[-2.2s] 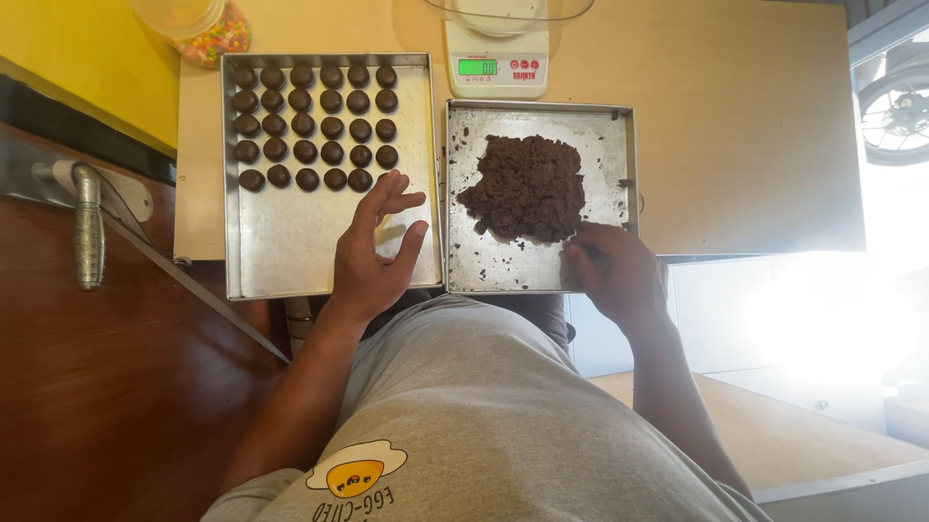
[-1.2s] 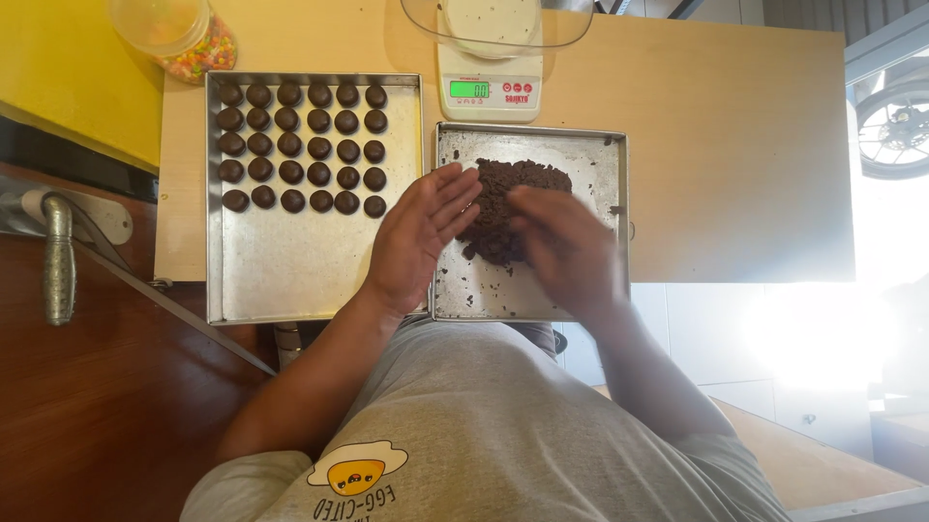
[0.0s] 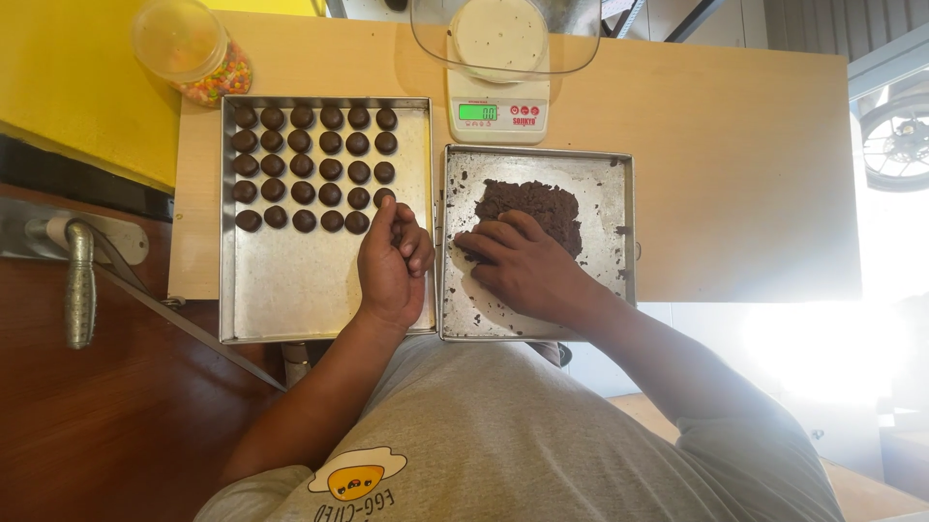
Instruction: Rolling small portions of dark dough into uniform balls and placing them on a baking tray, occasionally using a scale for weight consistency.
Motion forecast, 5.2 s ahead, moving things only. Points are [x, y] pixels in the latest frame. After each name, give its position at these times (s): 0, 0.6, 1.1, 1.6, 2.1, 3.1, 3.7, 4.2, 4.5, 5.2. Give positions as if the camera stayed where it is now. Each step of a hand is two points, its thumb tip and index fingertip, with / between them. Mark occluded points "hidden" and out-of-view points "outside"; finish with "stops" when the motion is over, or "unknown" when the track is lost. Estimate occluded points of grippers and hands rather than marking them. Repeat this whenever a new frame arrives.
left hand: [386, 199]/[409, 218] [452, 210]/[468, 194] [460, 221]/[472, 203] [453, 210]/[504, 186] [430, 222]/[484, 191] [412, 284]/[413, 222] [406, 206]/[441, 177] [402, 201]/[460, 181] [368, 188]/[433, 160] [383, 217]/[462, 198]
right hand: [481, 282]/[479, 273] [462, 251]/[465, 239] [512, 223]/[505, 211] [468, 257]/[464, 189] [420, 270]/[379, 205] [410, 299]/[379, 225] [437, 303]/[414, 247] [436, 285]/[423, 228] [421, 334]/[397, 275] [453, 348]/[429, 295]

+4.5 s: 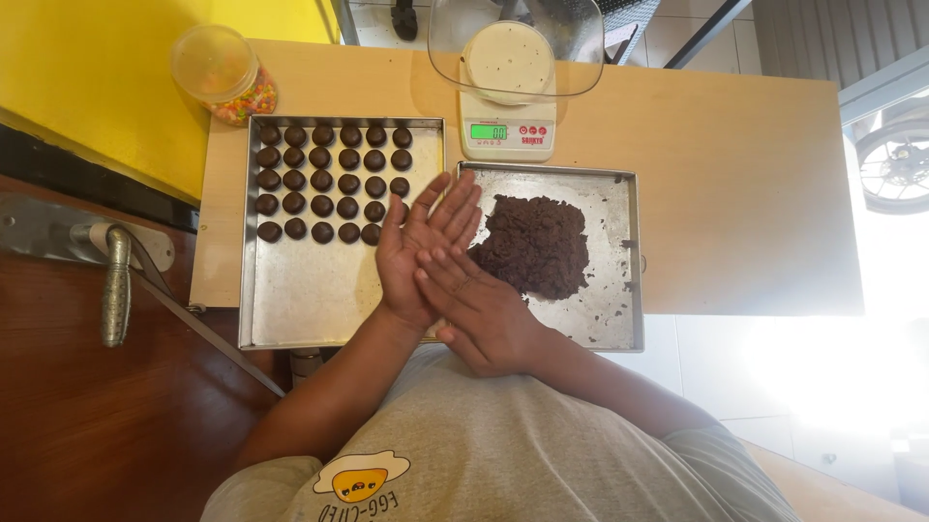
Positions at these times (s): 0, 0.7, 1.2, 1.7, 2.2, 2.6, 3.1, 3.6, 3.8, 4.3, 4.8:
dark dough ball: hidden hidden [466, 273] [486, 165] [504, 59] [504, 59] hidden hidden hidden [509, 56] hidden
left hand: [387, 198]/[448, 173] [401, 224]/[476, 208] [415, 208]/[484, 200] [483, 272]/[495, 254] [501, 298]/[509, 291] [491, 301]/[501, 299] [478, 305]/[486, 305] [466, 303]/[474, 303] [456, 304]/[464, 299] [438, 277]/[447, 280] [439, 271]/[449, 273]
right hand: [437, 335]/[415, 278] [468, 349]/[445, 298] [466, 284]/[463, 260] [548, 59]/[541, 61] [566, 55]/[561, 45] [609, 174]/[604, 162] [589, 270]/[586, 257] [589, 227]/[593, 229] [590, 138]/[585, 137] [514, 66]/[514, 49] [519, 47]/[535, 56]

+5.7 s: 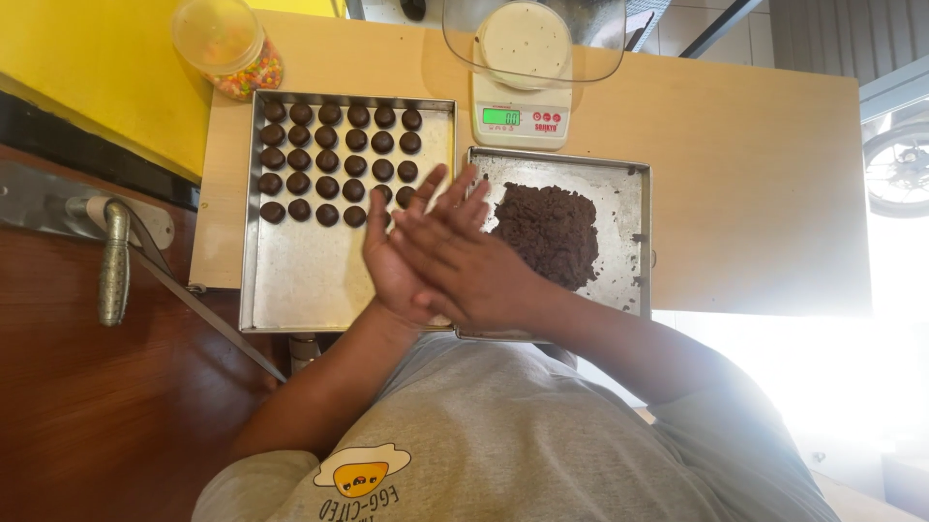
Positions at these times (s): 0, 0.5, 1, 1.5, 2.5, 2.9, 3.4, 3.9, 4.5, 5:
left hand: [362, 187]/[432, 172] [362, 188]/[442, 159] [332, 186]/[411, 146] [436, 205]/[519, 179] [399, 206]/[466, 147] [408, 181]/[493, 154] [407, 189]/[506, 157] [397, 180]/[491, 142] [415, 191]/[490, 165] [378, 167]/[454, 134]
right hand: [412, 304]/[390, 244] [427, 278]/[408, 231] [429, 295]/[405, 242] [383, 314]/[341, 246] [385, 311]/[357, 229] [386, 335]/[344, 236] [376, 346]/[323, 259] [379, 339]/[332, 253] [397, 273]/[367, 183] [441, 290]/[419, 223]

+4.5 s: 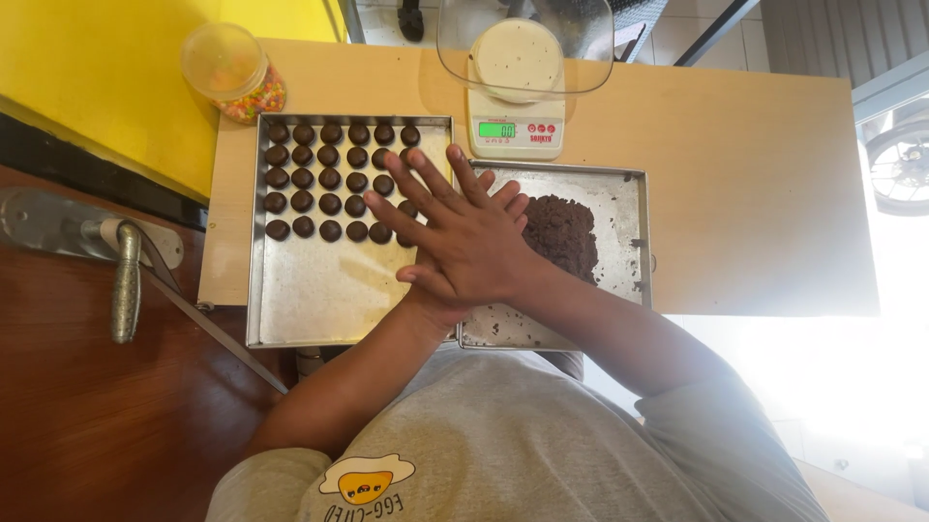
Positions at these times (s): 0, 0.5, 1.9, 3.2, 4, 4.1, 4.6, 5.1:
dark dough ball: hidden hidden [446, 193] [443, 205] [435, 217] [431, 227] [437, 242] [463, 247]
left hand: [414, 198]/[487, 171] [378, 177]/[451, 143] [376, 133]/[455, 88] [380, 150]/[451, 107] [364, 152]/[437, 105] [351, 152]/[422, 100] [363, 146]/[452, 102] [408, 161]/[480, 142]
right hand: [399, 279]/[368, 193] [442, 294]/[418, 229] [449, 264]/[467, 171] [450, 267]/[447, 196] [462, 248]/[442, 200] [460, 259]/[438, 220] [456, 281]/[434, 225] [453, 263]/[458, 227]

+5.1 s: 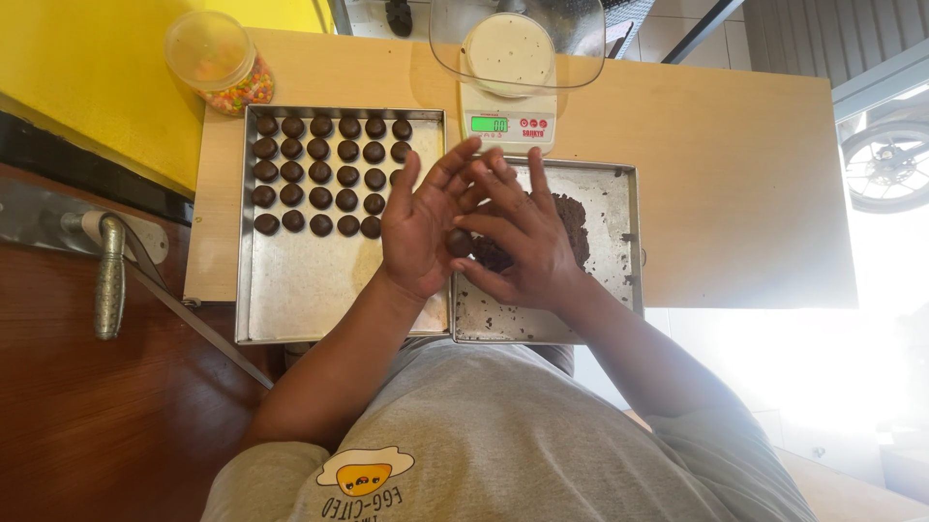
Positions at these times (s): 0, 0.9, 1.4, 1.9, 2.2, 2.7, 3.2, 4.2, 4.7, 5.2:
dark dough ball: [459, 244] [476, 240] [480, 244] [404, 204] [356, 170] [413, 130] [422, 129] [430, 130] stops
left hand: [403, 158]/[476, 139] [469, 236]/[478, 234] [474, 246]/[478, 239] [402, 213]/[400, 199] [351, 172]/[348, 165] [417, 126]/[410, 123] [429, 115]/[412, 119] [416, 104]/[405, 113] [408, 218]/[404, 216] [411, 257]/[410, 263]
right hand: [448, 260]/[454, 224] [470, 253]/[476, 224] [476, 259]/[478, 227] [575, 199]/[605, 152] [647, 186]/[670, 153] [652, 193]/[673, 168] [650, 192]/[663, 168] [640, 199]/[641, 178] [545, 293]/[566, 219] [559, 296]/[580, 256]

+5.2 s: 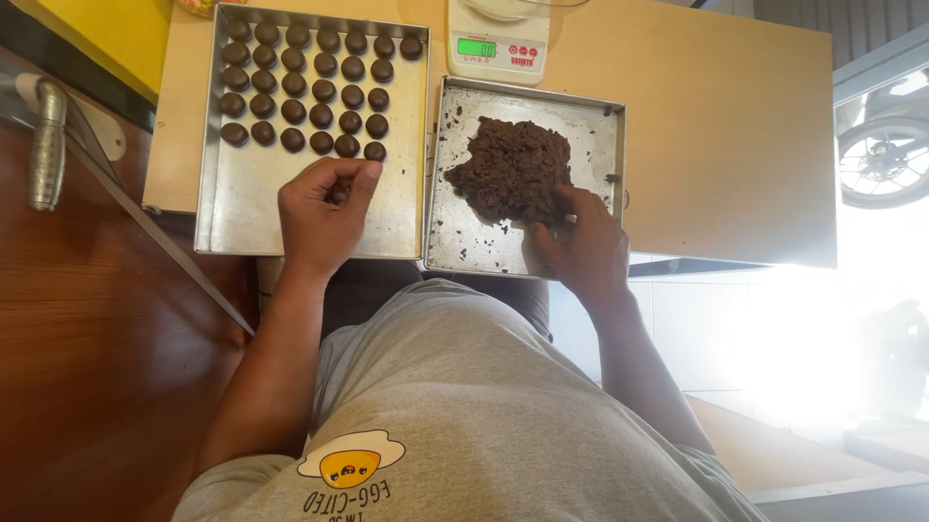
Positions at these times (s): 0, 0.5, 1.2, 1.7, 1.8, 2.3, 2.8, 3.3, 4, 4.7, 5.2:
small lump of dark dough: hidden hidden [568, 214] [568, 214] [573, 211] [573, 158] [499, 114] [515, 121] [507, 147] [497, 125] outside
left hand: [377, 164]/[377, 172] [390, 184]/[394, 193] [413, 133]/[419, 145] [389, 128]/[409, 147] [390, 131]/[412, 149] [431, 146]/[440, 151] [495, 124]/[497, 83] [519, 126]/[527, 97] [507, 151]/[512, 135] [500, 125]/[507, 114] [480, 196]/[486, 178]
right hand: [535, 230]/[559, 189] [538, 228]/[560, 195] [549, 223]/[559, 200] [557, 223]/[562, 201] [558, 218]/[562, 198] [563, 160]/[564, 147] [518, 123]/[507, 96] [532, 123]/[520, 122] [539, 143]/[532, 155] [502, 141]/[507, 112] outside

